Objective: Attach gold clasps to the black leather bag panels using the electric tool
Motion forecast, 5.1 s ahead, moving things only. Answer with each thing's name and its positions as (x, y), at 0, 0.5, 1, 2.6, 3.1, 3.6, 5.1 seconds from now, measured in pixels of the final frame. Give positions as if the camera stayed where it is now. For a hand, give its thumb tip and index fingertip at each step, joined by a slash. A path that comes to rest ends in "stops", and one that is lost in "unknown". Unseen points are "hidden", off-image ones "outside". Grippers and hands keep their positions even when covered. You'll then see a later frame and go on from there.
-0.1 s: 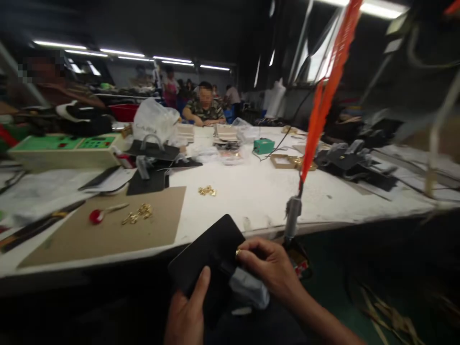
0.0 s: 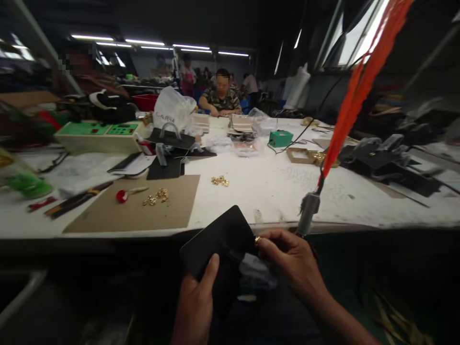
black leather bag panel with beige backing: (218, 254) (238, 242) (243, 239) (249, 251) (268, 279) (260, 257) (246, 230)
gold clasp: (257, 241) (249, 237) (255, 234) (256, 242) (269, 261) hidden hidden
left hand: (216, 253)/(216, 248) (237, 248)/(235, 247) (244, 242)/(243, 245) (244, 267)/(227, 249) (250, 270)/(251, 275) (251, 232)/(247, 225) (241, 213)/(240, 208)
right hand: (258, 240)/(259, 243) (251, 240)/(248, 240) (257, 237)/(254, 238) (266, 266)/(262, 239) (285, 279)/(272, 255) (258, 231)/(253, 228) (295, 210)/(295, 218)

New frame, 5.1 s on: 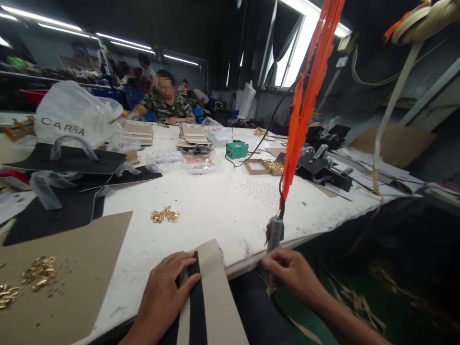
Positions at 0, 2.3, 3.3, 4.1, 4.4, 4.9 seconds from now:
black leather bag panel with beige backing: (205, 302) (216, 313) outside outside outside outside
grey electric screwdriver: (274, 238) (274, 238) (274, 238) (274, 238) (273, 240) (220, 227)
left hand: (197, 273)/(195, 263) (203, 274)/(200, 263) (199, 281)/(196, 267) stops
right hand: (264, 256)/(266, 265) (280, 251)/(277, 252) (196, 271)/(195, 275) (269, 253)/(280, 244) (258, 244)/(265, 243) (186, 246)/(197, 245)

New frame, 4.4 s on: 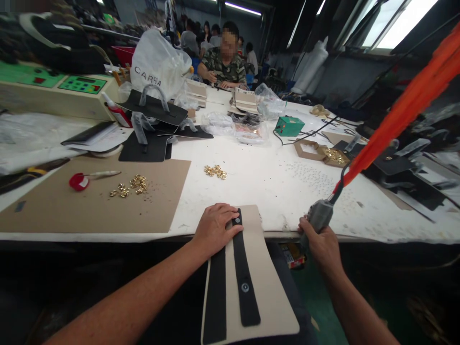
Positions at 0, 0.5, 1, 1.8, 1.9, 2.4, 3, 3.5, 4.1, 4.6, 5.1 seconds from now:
black leather bag panel with beige backing: (246, 278) (243, 278) (242, 279) (243, 278) (243, 278) (243, 280) (245, 279) (246, 276) (250, 275) (250, 274) (237, 257)
grey electric screwdriver: (316, 221) (281, 187) (268, 186) (265, 188) (263, 189) (263, 189) (266, 189) (266, 187) (267, 179) (266, 179) (254, 184)
right hand: (301, 219)/(304, 221) (248, 192)/(254, 195) (236, 193)/(243, 197) (233, 197)/(241, 200) (231, 199)/(240, 200) (231, 200)/(240, 200) (236, 200)/(244, 199) (236, 199)/(243, 198) (238, 192)/(246, 196) (237, 190)/(246, 197) (231, 195)/(240, 203)

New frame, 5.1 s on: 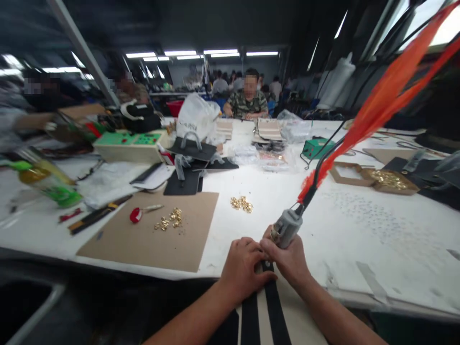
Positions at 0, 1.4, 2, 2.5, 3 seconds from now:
black leather bag panel with beige backing: (272, 314) (303, 292) (285, 279) (274, 273) (277, 285)
grey electric screwdriver: (285, 230) (409, 297) stops
gold clasp: hidden (300, 242) (279, 245) (269, 240) (266, 247)
left hand: (275, 278)/(270, 259) (298, 308)/(294, 286) (302, 309)/(298, 292) (289, 297)/(287, 314) (281, 302)/(266, 328)
right hand: (260, 240)/(270, 249) (345, 262)/(326, 257) (302, 327)/(308, 328) (303, 317)/(297, 339) (339, 306)/(327, 323)

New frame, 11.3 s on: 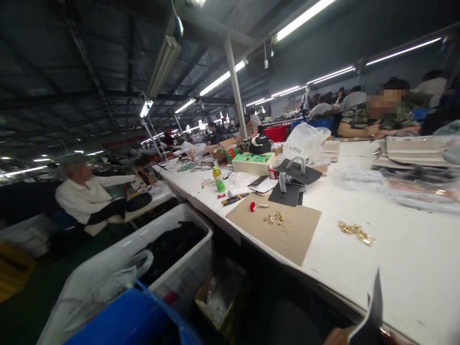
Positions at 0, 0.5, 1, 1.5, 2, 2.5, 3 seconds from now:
black leather bag panel with beige backing: hidden hidden outside outside outside outside (432, 335)

